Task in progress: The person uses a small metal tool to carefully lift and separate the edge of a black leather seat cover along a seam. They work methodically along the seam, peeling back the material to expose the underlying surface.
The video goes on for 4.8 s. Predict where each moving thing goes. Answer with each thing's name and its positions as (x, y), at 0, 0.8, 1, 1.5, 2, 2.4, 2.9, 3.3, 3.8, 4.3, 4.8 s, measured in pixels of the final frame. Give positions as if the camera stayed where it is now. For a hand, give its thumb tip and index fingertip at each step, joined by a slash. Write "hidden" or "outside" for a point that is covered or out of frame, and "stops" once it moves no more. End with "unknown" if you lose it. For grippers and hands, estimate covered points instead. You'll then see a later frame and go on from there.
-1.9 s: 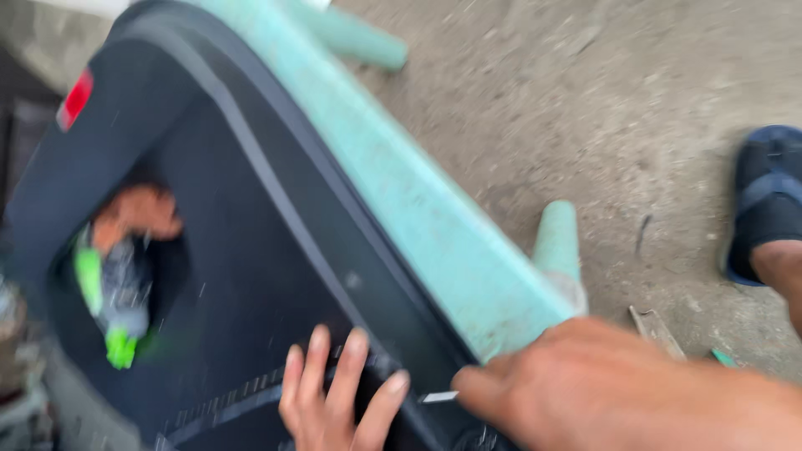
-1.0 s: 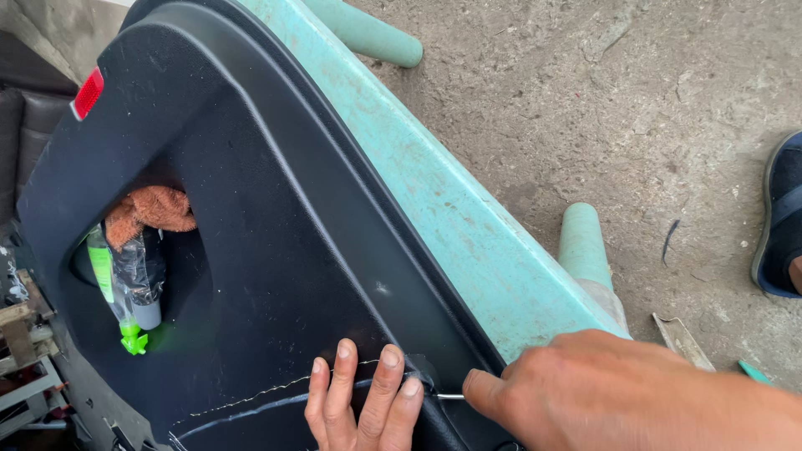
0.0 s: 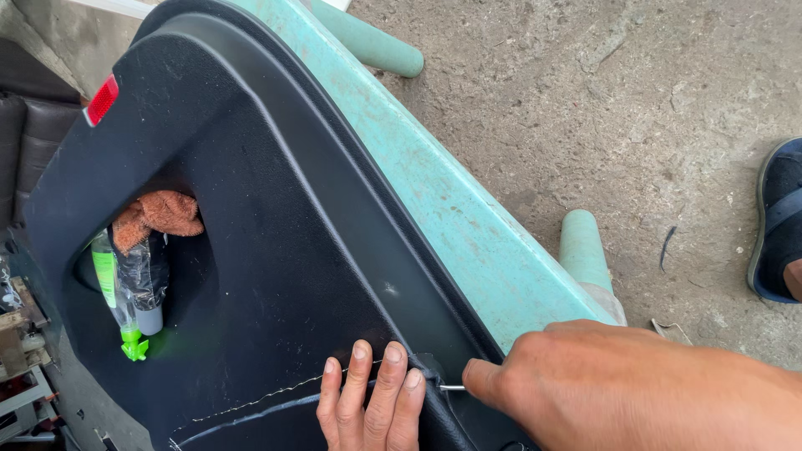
blue and black handled screwdriver: (455, 388) (460, 369) (453, 381) (436, 385) (481, 346) (452, 381) (431, 389) (466, 361) (451, 385) (440, 393) (492, 351)
black leather cover with white stitching: (294, 426) (307, 415) (297, 424) (293, 413) (302, 424) (303, 426) (290, 428) (300, 427) (297, 430) (297, 427) (307, 423)
left hand: (418, 385)/(411, 369) (420, 389)/(419, 359) (418, 383)/(412, 370) (419, 392)/(409, 364) (425, 400)/(413, 365) (418, 392)/(413, 369) (415, 406)/(406, 367) (415, 407)/(407, 368) (412, 400)/(408, 367) (416, 398)/(408, 366) (410, 407)/(402, 365)
right hand: (536, 435)/(505, 404) (541, 413)/(510, 386) (535, 409)/(508, 387) (518, 423)/(518, 392) (552, 410)/(497, 354) (541, 424)/(519, 393) (502, 440)/(499, 407) (553, 420)/(507, 378) (532, 439)/(529, 410) (516, 444)/(511, 414) (541, 389)/(515, 367)

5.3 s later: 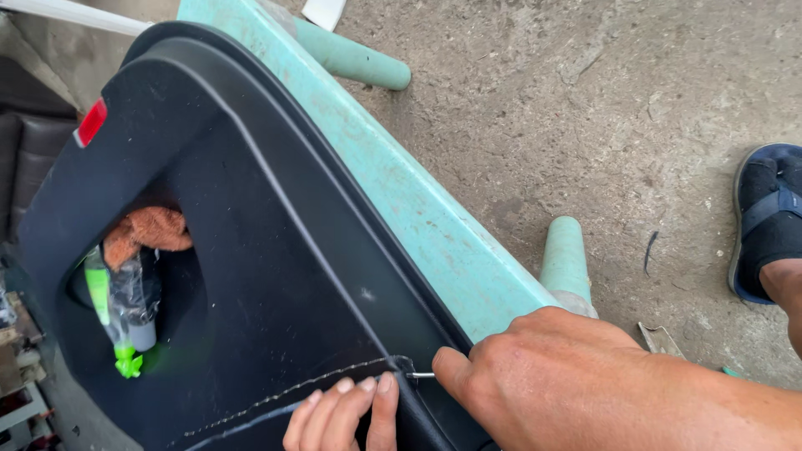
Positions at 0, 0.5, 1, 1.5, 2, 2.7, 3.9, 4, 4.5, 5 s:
blue and black handled screwdriver: (426, 375) (422, 390) (427, 403) (429, 375) (429, 391) (430, 358) (438, 359) (427, 367) (425, 392) (506, 332)
black leather cover with white stitching: (276, 431) (310, 419) (307, 418) (291, 419) (287, 421) (282, 424) (286, 430) (279, 435) (299, 437) (286, 440)
left hand: (387, 395)/(381, 381) (404, 410)/(399, 399) (390, 391)/(383, 390) (382, 394)/(368, 385) unknown
right hand: (503, 427)/(489, 393) (478, 431)/(484, 407) (482, 431)/(475, 411) (496, 419)/(489, 394) (481, 422)/(502, 405) (510, 401)/(489, 377) (482, 392)/(490, 381) (493, 398)/(495, 382) (509, 420)/(493, 396) (527, 371)/(544, 362)

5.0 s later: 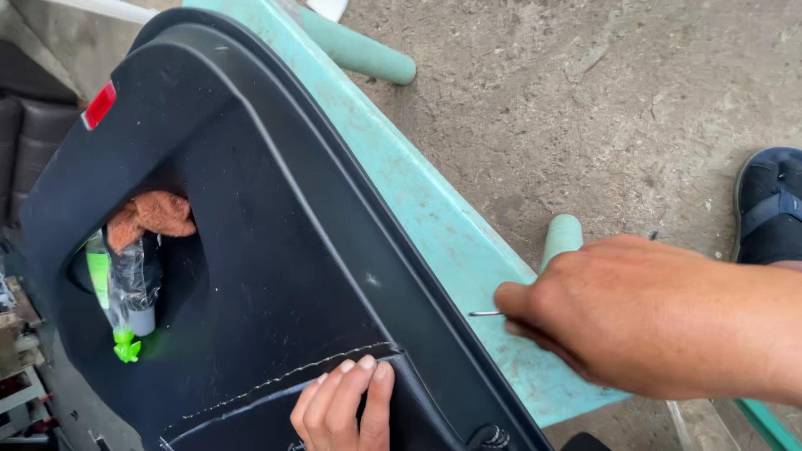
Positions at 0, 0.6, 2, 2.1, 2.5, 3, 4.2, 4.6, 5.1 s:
blue and black handled screwdriver: (489, 313) (466, 277) outside outside outside outside outside outside outside
black leather cover with white stitching: (278, 423) outside stops
left hand: (383, 381)/(378, 373) (419, 427)/(343, 394) outside outside outside outside outside outside outside/(237, 430)
right hand: (507, 349)/(524, 342) (496, 313)/(521, 294) outside outside outside (589, 439)/(577, 400) outside outside outside/(290, 441)

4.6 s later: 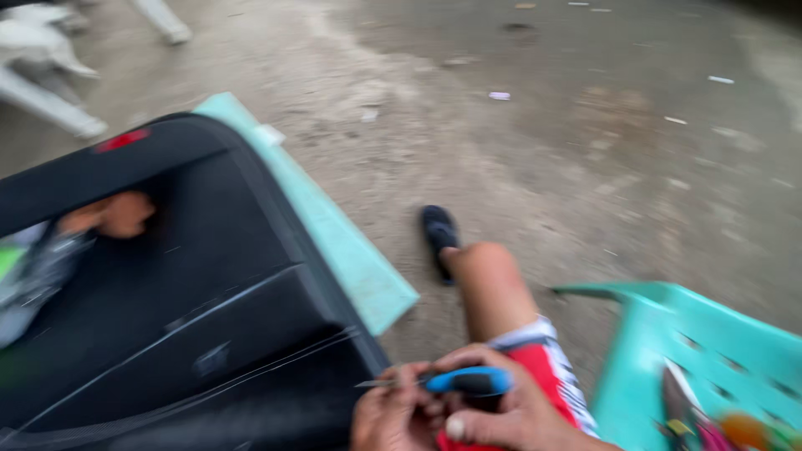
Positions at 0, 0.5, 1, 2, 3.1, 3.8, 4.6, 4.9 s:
blue and black handled screwdriver: (445, 382) (377, 219) (364, 233) (338, 207) (361, 223) (341, 274) (359, 286) (331, 264)
black leather cover with white stitching: (219, 388) (219, 388) (239, 378) (233, 378) (229, 372) (244, 376) (244, 370) (250, 368)
left hand: (395, 378)/(414, 373) (305, 302)/(281, 281) (333, 302)/(314, 286) (322, 296)/(305, 279) (308, 284)/(301, 287) (348, 291)/(333, 291) (337, 287)/(326, 279) (326, 288)/(322, 274)
right hand: (458, 419)/(442, 375) (371, 232)/(367, 226) (356, 245)/(348, 235) (336, 229)/(335, 225) (350, 225)/(349, 222) (360, 240)/(359, 227) (369, 243)/(372, 226) (324, 267)/(329, 249)

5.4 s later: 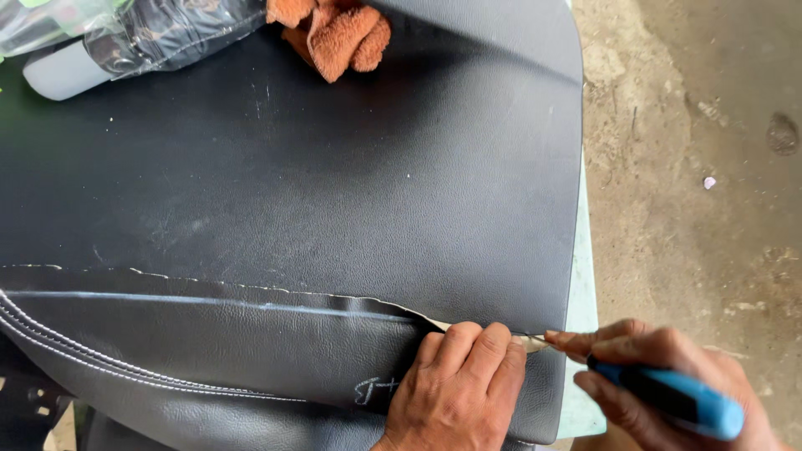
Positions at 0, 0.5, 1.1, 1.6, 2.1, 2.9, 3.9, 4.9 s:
blue and black handled screwdriver: (627, 378) (577, 419) (654, 378) (576, 395) (727, 394) (616, 390) (585, 337) (624, 370)
black leather cover with white stitching: (320, 388) (322, 393) (325, 384) (310, 381) (319, 388) (332, 421) (325, 401) (322, 397)
left hand: (513, 376)/(516, 340) (519, 381)/(521, 339) (480, 358)/(481, 330) (483, 359)/(487, 341) (494, 370)/(497, 336) (503, 380)/(492, 351) (508, 366)/(503, 328) (510, 353)/(508, 324)
right hand: (588, 385)/(600, 364) (565, 413)/(600, 413) (595, 347)/(608, 329) (584, 329)/(600, 316) (711, 402)/(725, 385) (623, 420)/(612, 379) (652, 400)/(603, 337) (674, 423)/(607, 351)

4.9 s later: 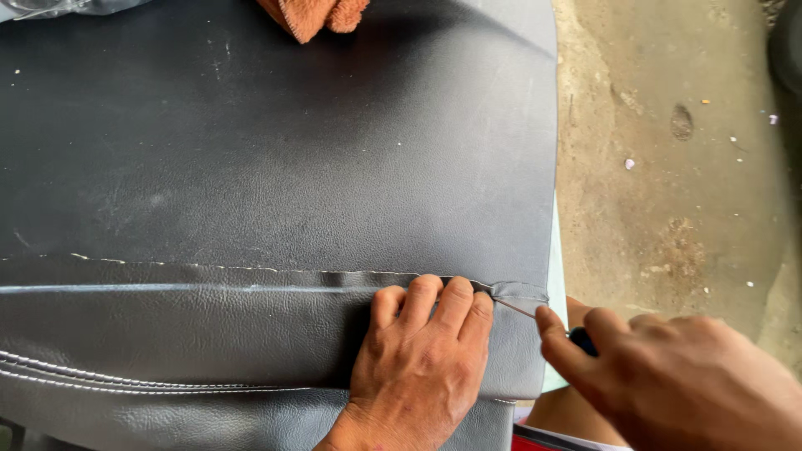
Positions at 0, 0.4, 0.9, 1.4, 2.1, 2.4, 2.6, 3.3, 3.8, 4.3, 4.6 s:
blue and black handled screwdriver: (574, 336) (561, 338) (542, 301) (575, 326) (551, 320) (595, 336) (593, 330) (614, 375) (600, 345) (549, 312) (541, 304)
black leather cover with white stitching: (294, 382) (286, 384) (298, 375) (296, 374) (307, 394) (300, 384) (308, 374) (308, 412) (306, 387) (297, 388) (296, 386)
left hand: (481, 327)/(479, 299) (482, 337)/(484, 301) (491, 333)/(494, 293) (491, 330)/(495, 286) (491, 346)/(498, 311) (495, 338)/(503, 297) (496, 335)/(506, 293) (497, 362)/(504, 318) (500, 339)/(510, 294) stops
right hand: (615, 378)/(559, 320) (579, 377)/(538, 306) (611, 365)/(559, 296) (606, 376)/(553, 306) (608, 385)/(563, 316) (608, 370)/(550, 301) (635, 377)/(555, 302) (616, 424)/(574, 341) (619, 387)/(560, 314) (623, 368)/(564, 312) (622, 358)/(571, 315)

